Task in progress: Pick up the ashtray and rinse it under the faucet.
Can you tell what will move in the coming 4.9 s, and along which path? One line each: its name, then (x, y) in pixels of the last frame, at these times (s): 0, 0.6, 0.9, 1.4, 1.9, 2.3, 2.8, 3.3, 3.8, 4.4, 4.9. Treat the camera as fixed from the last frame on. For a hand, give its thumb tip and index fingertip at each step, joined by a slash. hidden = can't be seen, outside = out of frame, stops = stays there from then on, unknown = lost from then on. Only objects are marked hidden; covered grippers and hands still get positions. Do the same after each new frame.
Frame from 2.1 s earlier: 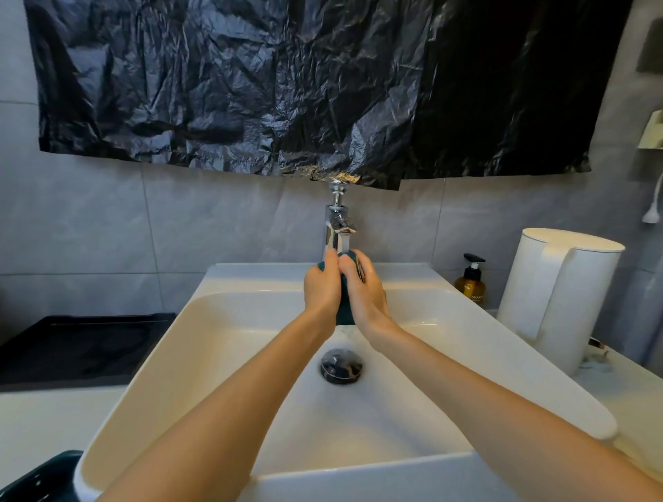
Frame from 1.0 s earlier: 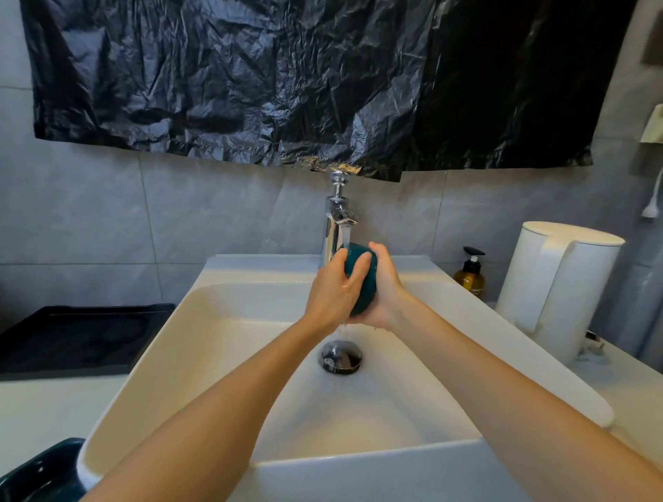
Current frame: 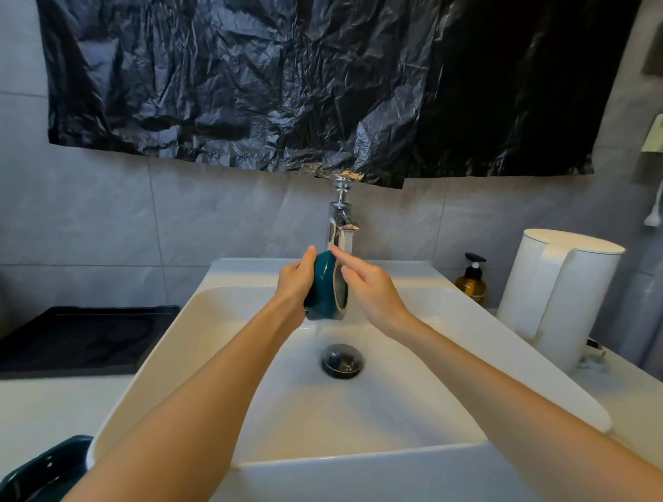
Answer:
teal ceramic ashtray: (326, 285) (335, 292) (335, 292) (334, 291) (328, 282) (321, 275) (316, 276) (311, 276) (314, 282) (331, 297) (332, 290)
left hand: (313, 244)/(326, 265) (320, 257)/(333, 272) (321, 257)/(332, 272) (319, 257)/(331, 272) (317, 259)/(324, 267) (313, 253)/(319, 259) (294, 256)/(304, 259) (281, 250)/(294, 263) (292, 253)/(304, 267) (318, 258)/(329, 274) (324, 260)/(332, 272)
right hand: (346, 266)/(333, 245) (355, 269)/(341, 249) (357, 272)/(341, 249) (361, 277)/(347, 254) (366, 281)/(350, 260) (360, 283)/(347, 264) (352, 296)/(332, 270) (328, 319)/(331, 269) (329, 309)/(324, 258) (347, 282)/(327, 256) (343, 269)/(335, 248)

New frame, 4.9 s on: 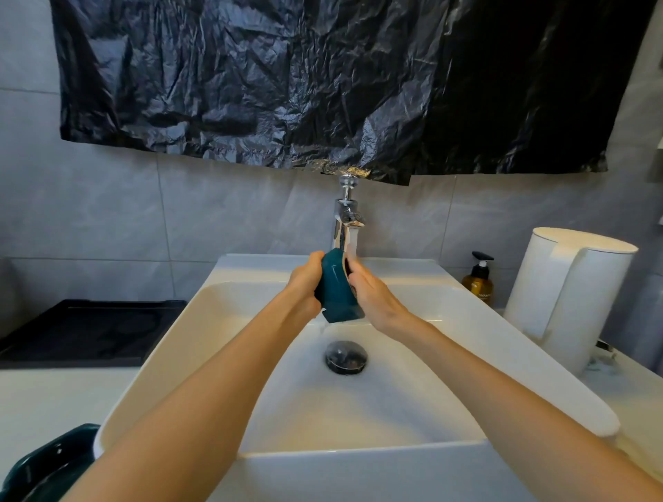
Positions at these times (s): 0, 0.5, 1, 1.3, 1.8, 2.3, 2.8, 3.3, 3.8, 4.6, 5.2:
teal ceramic ashtray: (337, 287) (328, 278) (327, 289) (336, 296) (329, 282) (334, 280) (338, 281) (358, 292) (387, 306) (377, 307) (238, 280)
left hand: (329, 257)/(336, 268) (317, 252)/(324, 262) (325, 260)/(331, 271) (333, 263)/(343, 273) (313, 252)/(327, 265) (314, 244)/(328, 260) (321, 244)/(333, 260) (350, 254)/(359, 273) (361, 277)/(363, 301) (360, 318)/(363, 309) (231, 269)/(232, 276)
right hand: (347, 265)/(340, 245) (350, 270)/(335, 263) (338, 284)/(333, 250) (344, 261)/(333, 257) (335, 284)/(330, 262) (365, 214)/(368, 170) (360, 197)/(348, 179) (380, 261)/(351, 285) (380, 280)/(379, 292) (366, 296)/(368, 287) (253, 331)/(236, 288)

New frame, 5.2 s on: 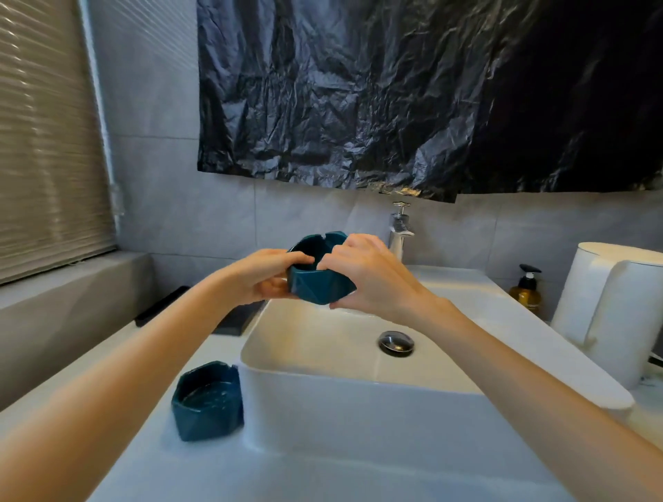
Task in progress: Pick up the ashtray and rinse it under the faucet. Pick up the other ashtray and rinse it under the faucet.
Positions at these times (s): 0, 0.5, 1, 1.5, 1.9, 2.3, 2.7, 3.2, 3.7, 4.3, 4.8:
teal ceramic ashtray: (319, 269) (131, 337) (49, 438) (40, 454) (46, 447) (46, 447) (46, 447) (46, 447) (46, 447) hidden hidden
teal ceramic ashtray: (208, 401) (208, 401) (208, 401) (208, 401) (208, 401) (208, 401) (209, 401) (199, 317) (345, 286) (412, 288) (419, 301)
left hand: (317, 260)/(314, 266) (115, 321)/(122, 328) (19, 417)/(34, 400) (2, 433)/(27, 416) (38, 392)/(44, 365) (185, 396)/(163, 352) (198, 409)/(188, 385) (179, 304)/(181, 299) (325, 275)/(336, 258) (401, 306)/(407, 267) (409, 302)/(407, 278)
right hand: (331, 302)/(322, 271) (127, 374)/(136, 348) (43, 477)/(55, 452) (34, 495)/(47, 471) (149, 373)/(143, 365) (207, 367)/(193, 362) (209, 366)/(205, 370) (223, 286)/(227, 300) (364, 277)/(359, 282) (434, 298)/(423, 271) (442, 293)/(430, 273)

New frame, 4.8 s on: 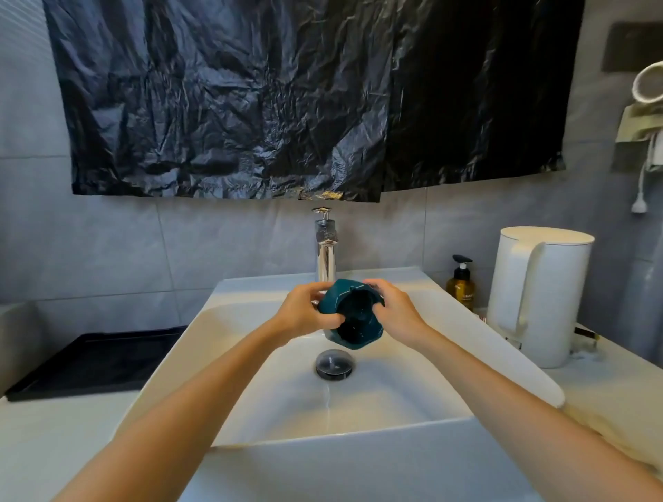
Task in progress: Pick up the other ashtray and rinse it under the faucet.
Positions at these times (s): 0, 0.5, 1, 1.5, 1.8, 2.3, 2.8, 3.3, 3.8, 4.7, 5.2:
teal ceramic ashtray: (352, 314) (335, 295) (327, 281) (327, 281) (326, 285) (319, 309) (331, 298) (331, 292) (328, 305) (313, 295) (316, 298)
left hand: (341, 317)/(338, 290) (326, 293)/(319, 290) (320, 281)/(317, 279) (320, 280)/(318, 277) (318, 281)/(318, 286) (310, 291)/(310, 309) (321, 295)/(324, 295) (331, 300)/(324, 273) (316, 295)/(321, 302) (308, 288)/(302, 276) (308, 291)/(311, 291)
right hand: (376, 301)/(362, 281) (364, 254)/(354, 238) (329, 214)/(315, 200) (338, 211)/(317, 193) (329, 206)/(326, 187) (338, 292)/(330, 304) (346, 270)/(339, 268) (355, 287)/(345, 272) (344, 292)/(344, 279) (339, 324)/(315, 317) (335, 329)/(306, 304)

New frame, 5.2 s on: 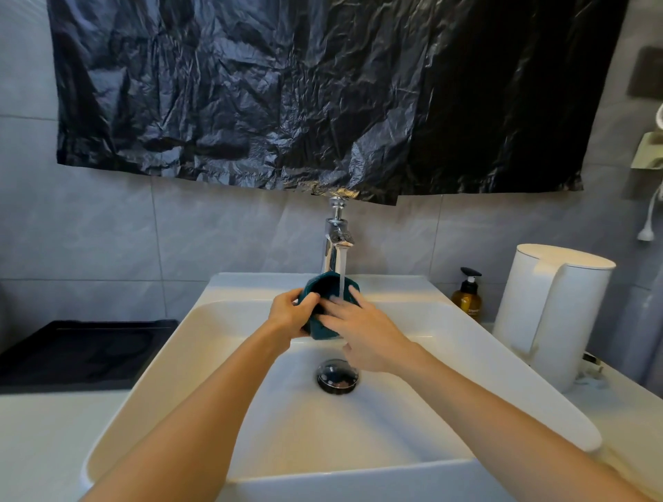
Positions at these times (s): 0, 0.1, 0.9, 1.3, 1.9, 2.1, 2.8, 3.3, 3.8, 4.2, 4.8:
left hand: (315, 295)/(316, 294) (320, 297)/(320, 299) (320, 298)/(321, 309) (323, 296)/(323, 301) (314, 296)/(310, 297) (313, 298)/(309, 301) (317, 293)/(306, 290) (324, 301)/(310, 292) (307, 300)/(305, 300) (310, 299)/(313, 295) (316, 297)/(315, 291)
right hand: (342, 338)/(312, 308) (348, 334)/(325, 292) (329, 343)/(311, 326) (327, 338)/(341, 315) (353, 340)/(340, 338) (343, 351)/(333, 343) (334, 336)/(322, 329) (321, 328)/(325, 320) (324, 340)/(309, 329) (320, 344)/(321, 344) (331, 336)/(332, 328)

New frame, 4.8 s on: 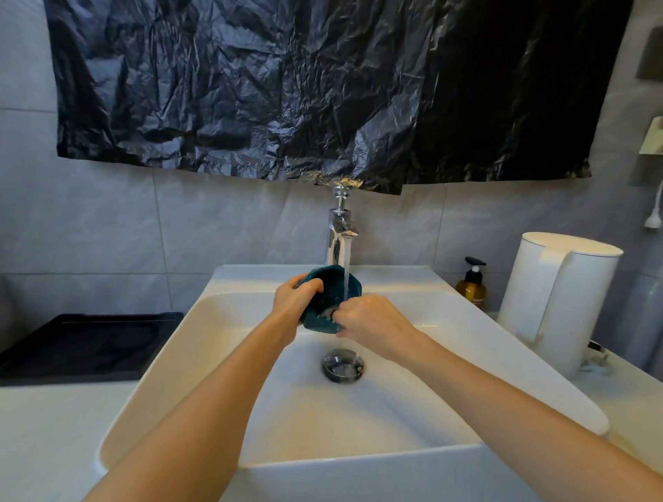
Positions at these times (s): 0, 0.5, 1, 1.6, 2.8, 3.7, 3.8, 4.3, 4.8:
teal ceramic ashtray: (330, 298) (328, 291) (332, 298) (327, 295) (332, 290) (328, 300) (330, 306) (330, 319) (331, 324)
left hand: (321, 287)/(319, 282) (319, 282)/(315, 275) (318, 287)/(315, 275) (315, 283)/(310, 275) (328, 286)/(322, 279) (316, 285)/(315, 287) (318, 287)/(317, 291) (323, 300)/(319, 303) (326, 306)/(320, 306)
right hand: (336, 326)/(337, 318) (344, 320)/(345, 315) (325, 328)/(321, 324) (349, 341)/(353, 329) (332, 324)/(338, 312) (341, 294)/(338, 285) (345, 297)/(341, 272) (340, 291)/(341, 304) (334, 296)/(346, 316)

